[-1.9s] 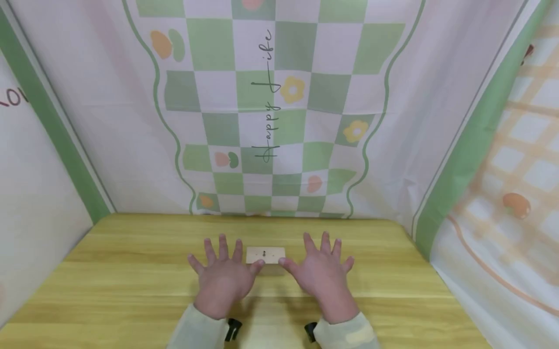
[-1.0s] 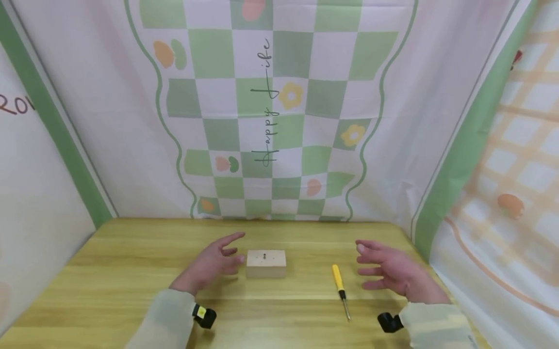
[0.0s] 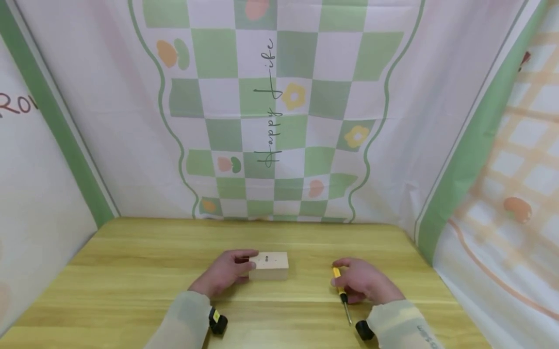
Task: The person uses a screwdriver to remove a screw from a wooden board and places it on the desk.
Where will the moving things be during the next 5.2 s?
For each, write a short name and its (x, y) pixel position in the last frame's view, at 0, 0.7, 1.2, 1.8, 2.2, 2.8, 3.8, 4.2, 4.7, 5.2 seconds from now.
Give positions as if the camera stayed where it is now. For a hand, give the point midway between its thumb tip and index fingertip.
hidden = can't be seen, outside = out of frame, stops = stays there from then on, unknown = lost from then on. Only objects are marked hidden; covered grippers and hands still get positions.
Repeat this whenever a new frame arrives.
yellow-handled screwdriver: (341, 291) (342, 274) (326, 248) (286, 250) (277, 253) (274, 254) (267, 258) stops
small wooden block: (268, 265) (267, 278) (267, 286) stops
small dark screw: (266, 259) (265, 272) (265, 279) stops
left hand: (269, 260) (268, 273) (267, 280) stops
right hand: (344, 275) (353, 258) (346, 229) (304, 231) (294, 234) (290, 236) (275, 241) (278, 237) (280, 237) (275, 238)

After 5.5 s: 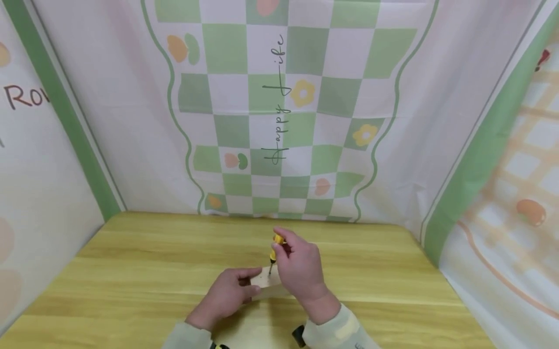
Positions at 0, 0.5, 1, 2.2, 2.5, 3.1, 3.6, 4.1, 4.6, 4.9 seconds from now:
right hand: (284, 236) (283, 249) (281, 242) (280, 242) (282, 246) (284, 240) (278, 244) (284, 240) (282, 249) (281, 243)

